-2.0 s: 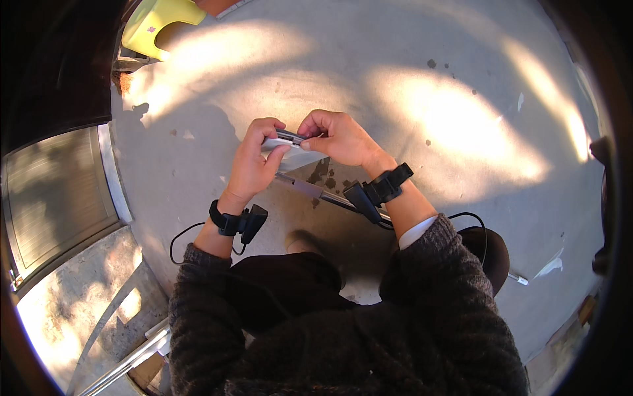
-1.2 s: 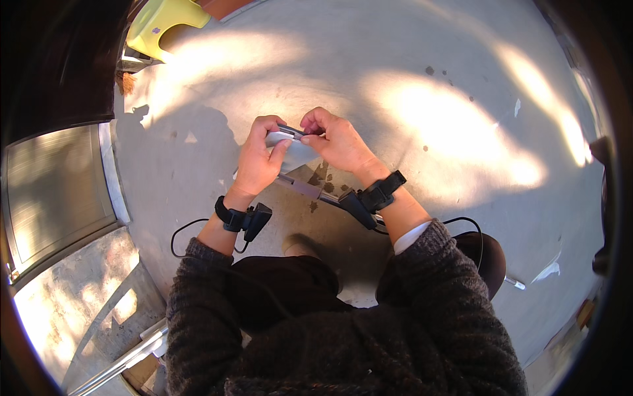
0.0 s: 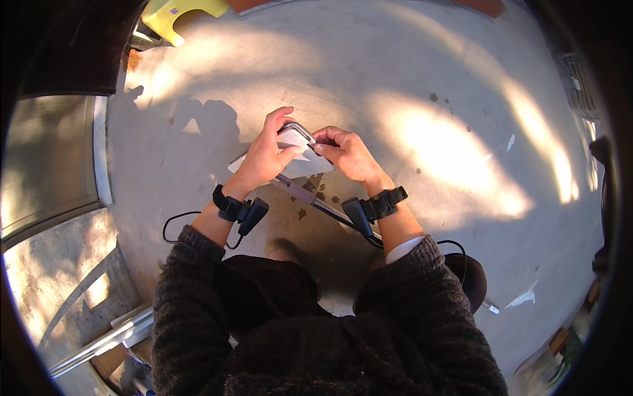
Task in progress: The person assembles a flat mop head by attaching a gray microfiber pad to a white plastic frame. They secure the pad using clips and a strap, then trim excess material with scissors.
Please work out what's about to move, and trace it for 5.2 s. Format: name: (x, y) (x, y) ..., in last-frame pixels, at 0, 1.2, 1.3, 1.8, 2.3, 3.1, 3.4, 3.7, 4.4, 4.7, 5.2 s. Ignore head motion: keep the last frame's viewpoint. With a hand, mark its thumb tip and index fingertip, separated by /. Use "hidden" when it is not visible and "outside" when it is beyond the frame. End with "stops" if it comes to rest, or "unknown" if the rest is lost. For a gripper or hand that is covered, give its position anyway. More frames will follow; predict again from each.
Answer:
white flat mop with gray pad and metal handle: (297, 161) (302, 147) (300, 144) (279, 149) (282, 148) (306, 144) (303, 143) (293, 143) (288, 133) (286, 130) (279, 131)
left hand: (300, 150)/(291, 108) (240, 160)/(251, 144) (246, 159)/(256, 142) (253, 153)/(266, 137) (255, 150)/(269, 133) (285, 149)/(293, 128) (281, 149)/(290, 128) (274, 165)/(274, 142) (269, 161)/(264, 150) (270, 164)/(265, 152) (261, 161)/(253, 152)
right hand: (315, 147)/(312, 139) (372, 135)/(376, 130) (353, 137)/(363, 122) (284, 185)/(276, 104) (291, 181)/(286, 104) (316, 183)/(304, 106) (307, 181)/(301, 105) (300, 176)/(297, 105) (293, 168)/(295, 96) (293, 166)/(293, 96) (292, 163)/(291, 95)

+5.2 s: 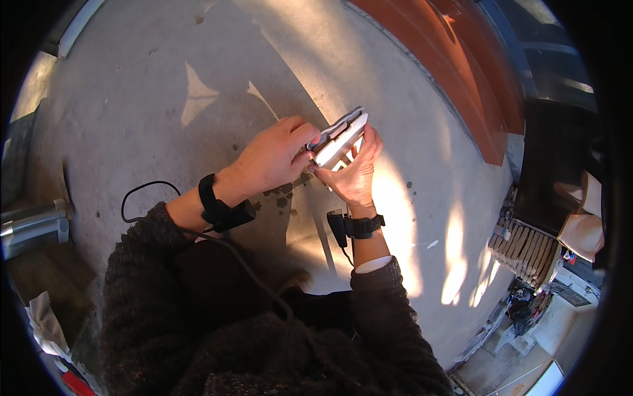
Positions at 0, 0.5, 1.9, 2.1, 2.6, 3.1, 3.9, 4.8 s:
white flat mop with gray pad and metal handle: (339, 141) (335, 139) (328, 128) (327, 128) (327, 127) (327, 127) (319, 127) (312, 138)
left hand: (305, 152)/(312, 140) (299, 151)/(305, 139) (295, 130)/(293, 129) (296, 131)/(293, 131) (291, 129)/(294, 125) (293, 127)/(293, 123) (283, 129)/(282, 124) (289, 131)/(288, 124)
right hand: (312, 167)/(367, 122) (310, 167)/(363, 120) (306, 152)/(359, 112) (307, 154)/(359, 113) (303, 152)/(355, 111) (305, 150)/(358, 113) (297, 153)/(349, 111) (303, 149)/(298, 127)

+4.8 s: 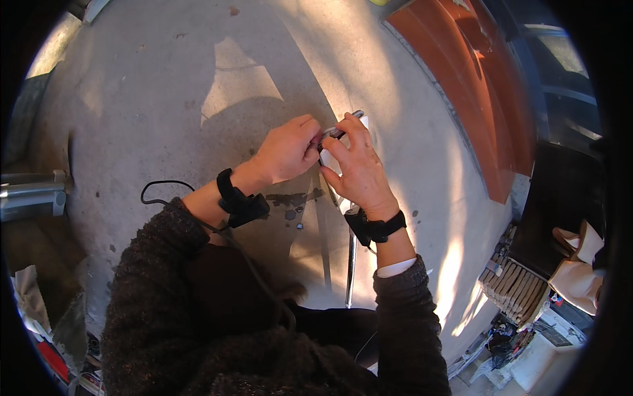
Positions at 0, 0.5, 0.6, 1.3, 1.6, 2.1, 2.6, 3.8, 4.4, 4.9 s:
white flat mop with gray pad and metal handle: (336, 158) (337, 173) (340, 174) (355, 180) (359, 192) (367, 200) (362, 204) (360, 201) (354, 195) (359, 192)
left hand: (313, 147)/(314, 140) (317, 146)/(316, 141) (319, 146)/(318, 142) (340, 159)/(343, 160) (344, 172)/(351, 172) (350, 178)/(354, 173) (354, 183)/(353, 171) (349, 182)/(352, 180) (338, 169)/(341, 169) (344, 174)/(345, 176)
right hand: (325, 169)/(325, 146) (334, 160)/(331, 150) (339, 158)/(335, 150) (351, 156)/(356, 156) (355, 166)/(364, 168) (364, 171)/(369, 183) (361, 182)/(364, 173) (371, 198)/(366, 186) (360, 179)/(358, 173) (365, 164)/(362, 160)

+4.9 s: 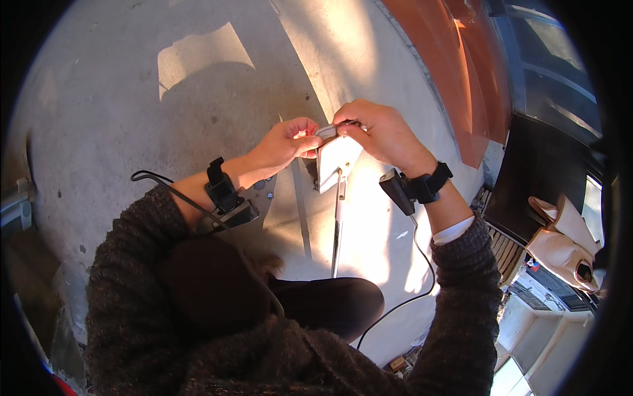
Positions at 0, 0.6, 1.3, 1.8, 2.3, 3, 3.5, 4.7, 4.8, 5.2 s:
white flat mop with gray pad and metal handle: (336, 156) (327, 158) (326, 162) (328, 162) (331, 165) (329, 169) (327, 168) (351, 200) (347, 206) (338, 215)
left hand: (319, 138)/(319, 139) (317, 135)/(315, 133) (320, 140)/(322, 127) (323, 149)/(326, 128) (326, 154)/(333, 136) (322, 136)/(326, 145) (319, 135)/(327, 141) (333, 176)/(337, 177) (332, 186)/(335, 186) (330, 188)/(331, 190)
right hand: (343, 127)/(339, 122) (332, 129)/(332, 121) (327, 138)/(329, 135) (333, 137)/(338, 137) (338, 143)/(338, 140) (329, 157)/(336, 141) (322, 159)/(328, 147) (354, 190)/(356, 197) (349, 195)/(348, 202) (345, 202)/(341, 210)

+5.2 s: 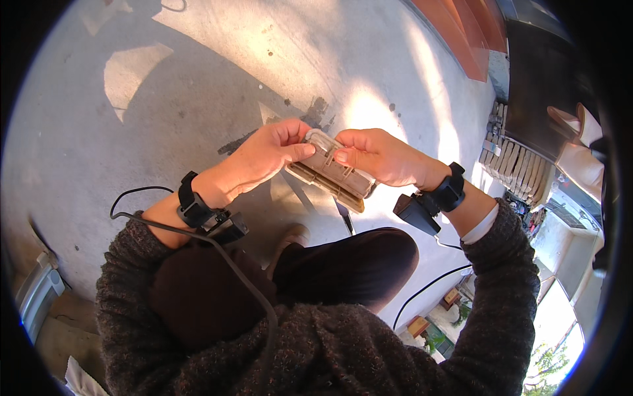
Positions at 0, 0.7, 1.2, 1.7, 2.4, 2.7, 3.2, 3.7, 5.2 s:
white flat mop with gray pad and metal handle: (331, 172) (333, 157) (352, 154) (357, 148) (363, 143) (361, 144) (359, 138) (358, 129) (336, 122)
left hand: (313, 145)/(317, 146) (326, 138)/(323, 134) (344, 137)/(332, 127) (349, 142)/(334, 136) (352, 139)/(340, 132) (356, 144)/(341, 132) (358, 139)/(345, 122) (352, 122)/(342, 114) (314, 107)/(317, 103)
right hand: (334, 156)/(335, 166) (336, 140)/(345, 131) (356, 139)/(365, 131) (370, 134)/(373, 131) (374, 126)/(375, 121) (370, 125)/(372, 121) (368, 120)/(364, 113) (367, 131)/(370, 119) (321, 121)/(354, 119)

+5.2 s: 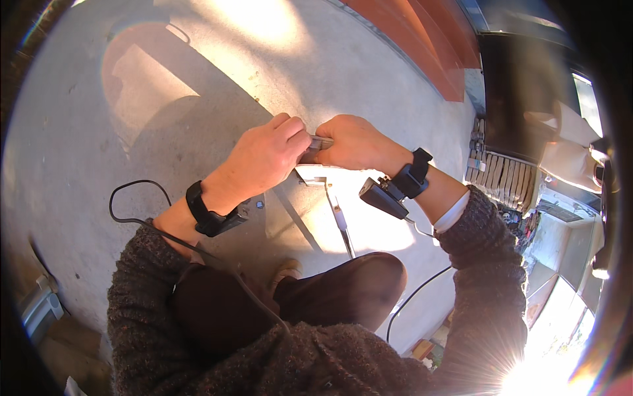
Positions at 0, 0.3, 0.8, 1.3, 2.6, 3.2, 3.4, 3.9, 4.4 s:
white flat mop with gray pad and metal handle: (316, 161) (316, 161) (311, 168) (318, 167) (325, 164) (324, 166) (324, 166) (324, 166) (328, 169)
left hand: (297, 150)/(299, 147) (297, 147)/(301, 142) (289, 153)/(291, 149) (305, 152)/(305, 143) (320, 154)/(317, 151) (317, 145)/(317, 147) (315, 143)/(314, 145) (312, 147)/(311, 146) (308, 154)/(316, 145)
right hand: (303, 162)/(332, 157) (301, 161)/(330, 157) (302, 173)/(322, 162) (312, 165)/(322, 156) (327, 151)/(333, 139) (330, 158)/(337, 145) (327, 161)/(337, 148) (324, 159)/(338, 149) (326, 165)/(338, 159)

